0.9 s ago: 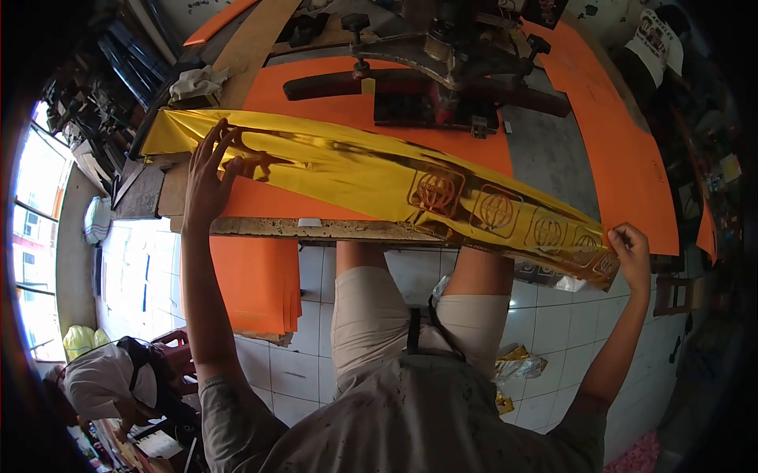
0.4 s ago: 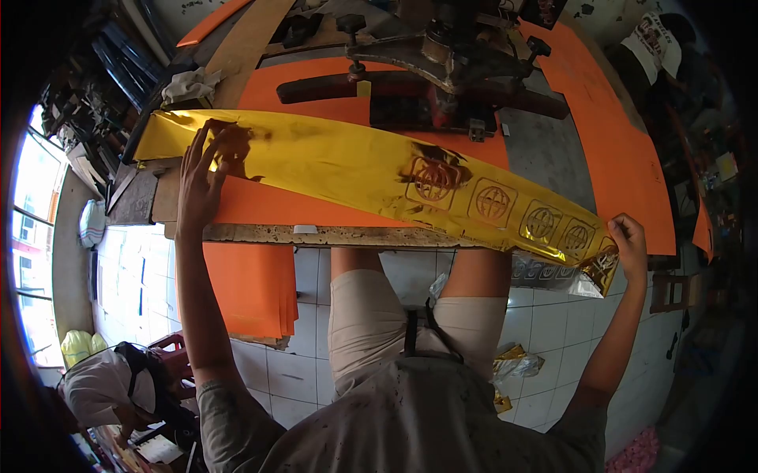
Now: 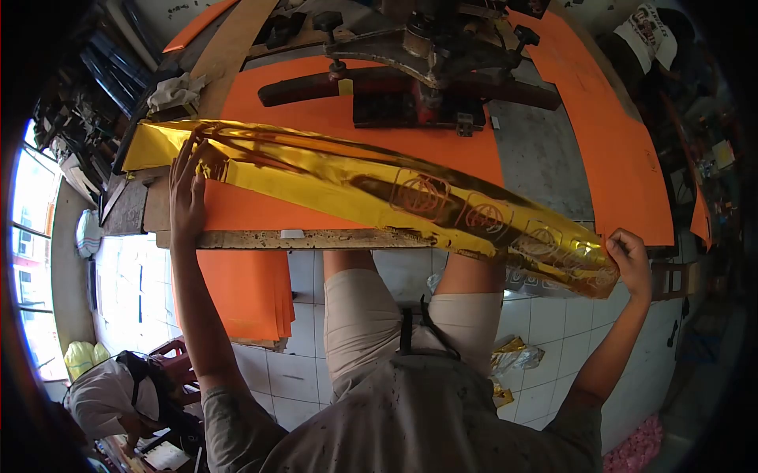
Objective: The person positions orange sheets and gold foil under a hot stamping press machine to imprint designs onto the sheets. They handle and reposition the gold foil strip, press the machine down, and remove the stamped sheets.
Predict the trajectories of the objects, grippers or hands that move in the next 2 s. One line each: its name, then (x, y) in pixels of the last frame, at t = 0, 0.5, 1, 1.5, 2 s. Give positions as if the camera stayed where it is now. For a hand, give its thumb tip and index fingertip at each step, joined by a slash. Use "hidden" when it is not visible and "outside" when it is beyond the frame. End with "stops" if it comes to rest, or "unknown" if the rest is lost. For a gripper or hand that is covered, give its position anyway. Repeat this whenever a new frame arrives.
right hand: (608, 238)/(611, 252) (608, 223)/(612, 238) (604, 218)/(607, 233) (618, 226)/(621, 240) (625, 231)/(627, 244)

